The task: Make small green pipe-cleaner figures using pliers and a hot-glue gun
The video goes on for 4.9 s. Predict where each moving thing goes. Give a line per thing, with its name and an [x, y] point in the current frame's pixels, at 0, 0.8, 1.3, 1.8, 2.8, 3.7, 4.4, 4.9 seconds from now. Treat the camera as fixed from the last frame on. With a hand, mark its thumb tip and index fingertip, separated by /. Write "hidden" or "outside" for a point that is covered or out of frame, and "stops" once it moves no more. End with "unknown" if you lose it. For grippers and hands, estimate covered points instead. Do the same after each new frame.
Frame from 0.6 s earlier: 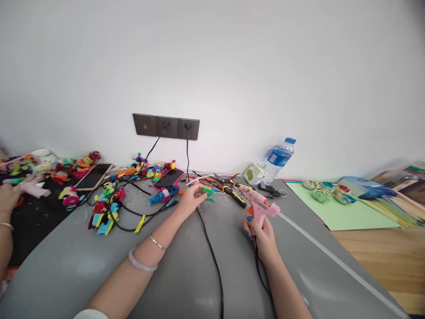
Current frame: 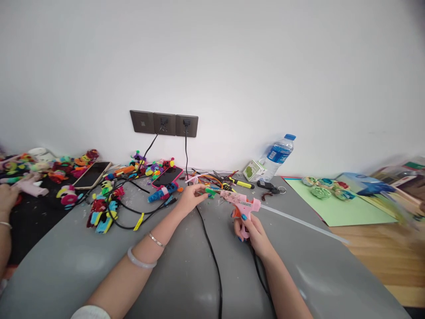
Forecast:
pink hot-glue gun: [244, 206] [239, 207] [239, 208] [241, 207] [242, 208] [252, 205] [276, 212] [290, 217]
green pipe-cleaner figure with pink stem: [209, 191] [209, 193] [210, 193] [209, 191] [208, 189] [204, 185] [201, 182] [200, 180]
left hand: [210, 195]/[210, 192] [210, 198]/[212, 196] [210, 198]/[212, 196] [211, 197]/[211, 194] [209, 195]/[207, 190] [205, 189]/[203, 185] [204, 186]/[200, 183] [201, 184]/[199, 181]
right hand: [242, 214]/[234, 223] [236, 218]/[231, 225] [235, 218]/[233, 226] [236, 217]/[233, 226] [236, 216]/[235, 226] [247, 212]/[240, 215] unknown

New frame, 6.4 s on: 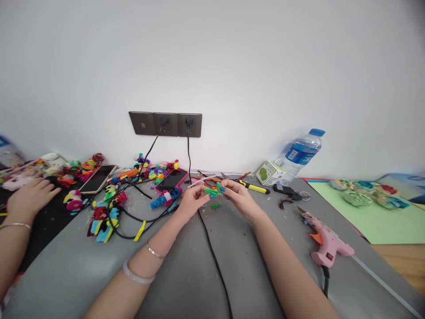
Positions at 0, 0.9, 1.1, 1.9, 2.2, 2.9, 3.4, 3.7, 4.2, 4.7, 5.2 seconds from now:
green pipe-cleaner figure with pink stem: [211, 191] [213, 193] [213, 193] [214, 196] [214, 196] [214, 197] [214, 198] [214, 199] [215, 201] [213, 197] [210, 191]
left hand: [214, 195]/[212, 193] [214, 197]/[213, 196] [215, 197]/[212, 197] [216, 199]/[214, 198] [216, 200]/[214, 199] [217, 201]/[213, 202] [217, 203]/[212, 204] [217, 204]/[209, 208] [217, 206]/[209, 209] [214, 201]/[213, 199] [211, 195]/[210, 191]
right hand: [220, 188]/[221, 190] [216, 192]/[218, 194] [217, 192]/[217, 192] [218, 191]/[218, 192] [218, 192]/[217, 194] [218, 194]/[218, 196] [218, 195]/[217, 196] [218, 197]/[216, 199] [217, 200]/[217, 203] [231, 182]/[230, 182] [215, 195]/[213, 189]

